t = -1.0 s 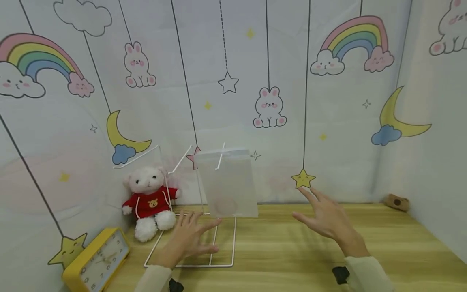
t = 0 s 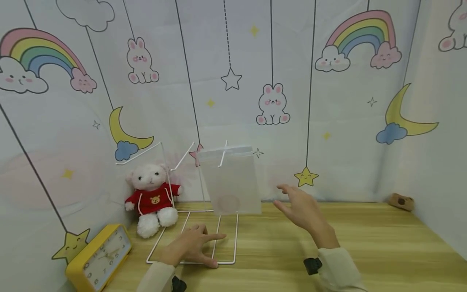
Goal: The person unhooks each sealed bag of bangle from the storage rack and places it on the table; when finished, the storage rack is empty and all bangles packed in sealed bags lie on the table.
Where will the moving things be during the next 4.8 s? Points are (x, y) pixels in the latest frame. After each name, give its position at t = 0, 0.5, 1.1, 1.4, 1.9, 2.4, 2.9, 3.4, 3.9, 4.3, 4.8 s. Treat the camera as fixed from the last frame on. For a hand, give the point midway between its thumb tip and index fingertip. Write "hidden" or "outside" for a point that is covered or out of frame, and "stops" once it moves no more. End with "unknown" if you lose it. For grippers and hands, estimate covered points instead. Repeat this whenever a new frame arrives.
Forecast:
sealed bag with pink bangle: (231, 181) (231, 181) (231, 181) (230, 183) (239, 181) (244, 178) (247, 179) (250, 180) (251, 181) (252, 183) (253, 185)
right hand: (270, 194) (254, 197) (248, 197) (247, 198) (258, 192) (263, 185) (267, 180) (271, 180) (274, 179) stops

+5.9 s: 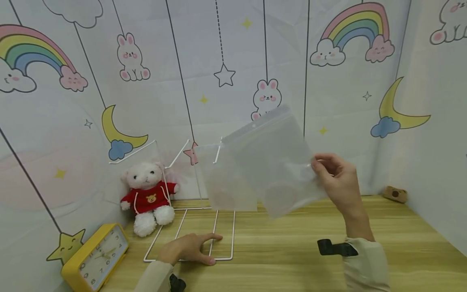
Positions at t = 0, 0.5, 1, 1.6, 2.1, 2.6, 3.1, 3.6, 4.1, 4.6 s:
sealed bag with pink bangle: (277, 161) (296, 157) (300, 165) (298, 182) (296, 195) (292, 202) (288, 209) (282, 218) (273, 229) (264, 232)
right hand: (307, 161) (324, 158) (321, 163) (311, 173) (304, 182) (301, 185) (296, 191) (288, 201) (283, 215) (276, 224)

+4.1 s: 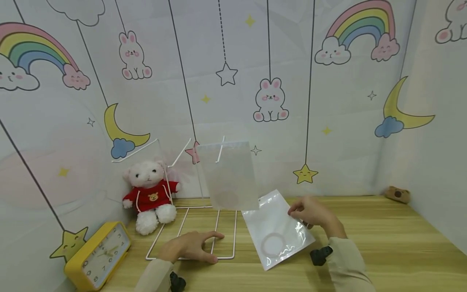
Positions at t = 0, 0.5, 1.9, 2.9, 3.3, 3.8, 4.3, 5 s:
sealed bag with pink bangle: (276, 229) (266, 232) (263, 240) stops
sealed bag with pale cream bangle: (229, 176) (229, 176) (229, 176) (233, 181) (242, 179) (249, 179) (253, 183) (256, 189)
right hand: (285, 215) (278, 224) (255, 202) (241, 197) (253, 187) (265, 177) (270, 178) (276, 182)

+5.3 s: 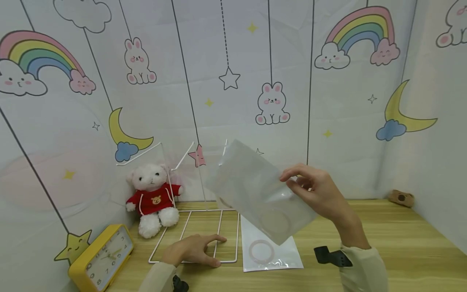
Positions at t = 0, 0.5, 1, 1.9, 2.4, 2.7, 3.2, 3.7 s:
sealed bag with pale cream bangle: (260, 190) (261, 190) (282, 183) (313, 180) (317, 189) (319, 198) (322, 211) (322, 220)
right hand: (280, 182) (283, 181) (302, 176) (328, 172) (324, 178) (323, 183) (321, 193) (326, 199)

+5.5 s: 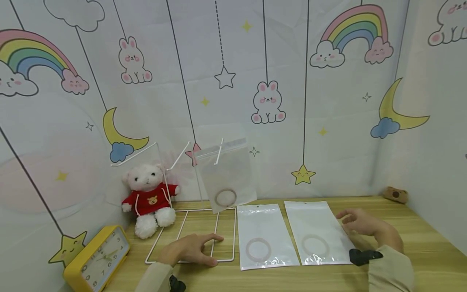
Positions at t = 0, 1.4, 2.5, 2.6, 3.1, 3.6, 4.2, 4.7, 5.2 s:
sealed bag with dark brown bangle: (227, 175) (227, 175) (227, 175) (227, 175) (227, 175) (230, 178) (237, 181) (242, 184) (243, 185)
right hand: (334, 220) (295, 192) (251, 195) (250, 193) (244, 197) (240, 195) (247, 192) (255, 189) (260, 191)

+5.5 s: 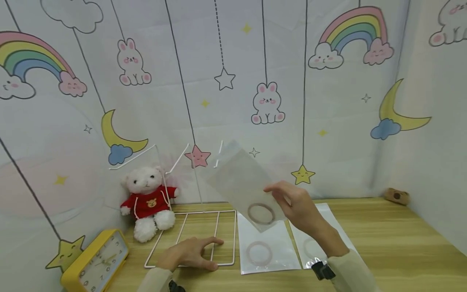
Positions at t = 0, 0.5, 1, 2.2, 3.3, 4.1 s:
sealed bag with dark brown bangle: (244, 186) (247, 189) (251, 193) (298, 164) (348, 173) (366, 199)
right hand: (264, 192) (266, 193) (270, 195) (321, 173) (362, 174) (371, 192)

